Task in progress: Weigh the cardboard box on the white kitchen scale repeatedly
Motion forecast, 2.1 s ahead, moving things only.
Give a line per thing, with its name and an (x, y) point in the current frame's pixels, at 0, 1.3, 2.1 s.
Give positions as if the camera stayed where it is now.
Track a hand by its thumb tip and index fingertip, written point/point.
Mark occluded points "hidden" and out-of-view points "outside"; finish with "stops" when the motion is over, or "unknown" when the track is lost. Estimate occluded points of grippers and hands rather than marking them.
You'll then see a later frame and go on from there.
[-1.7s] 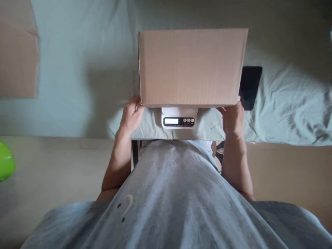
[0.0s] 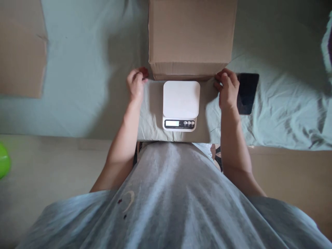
brown cardboard box: (191, 36) (192, 74) (193, 73)
left hand: (140, 70)/(144, 70) (143, 104)/(145, 94) (139, 99)/(147, 97)
right hand: (226, 70)/(222, 70) (237, 104)/(227, 95) (227, 104)/(219, 99)

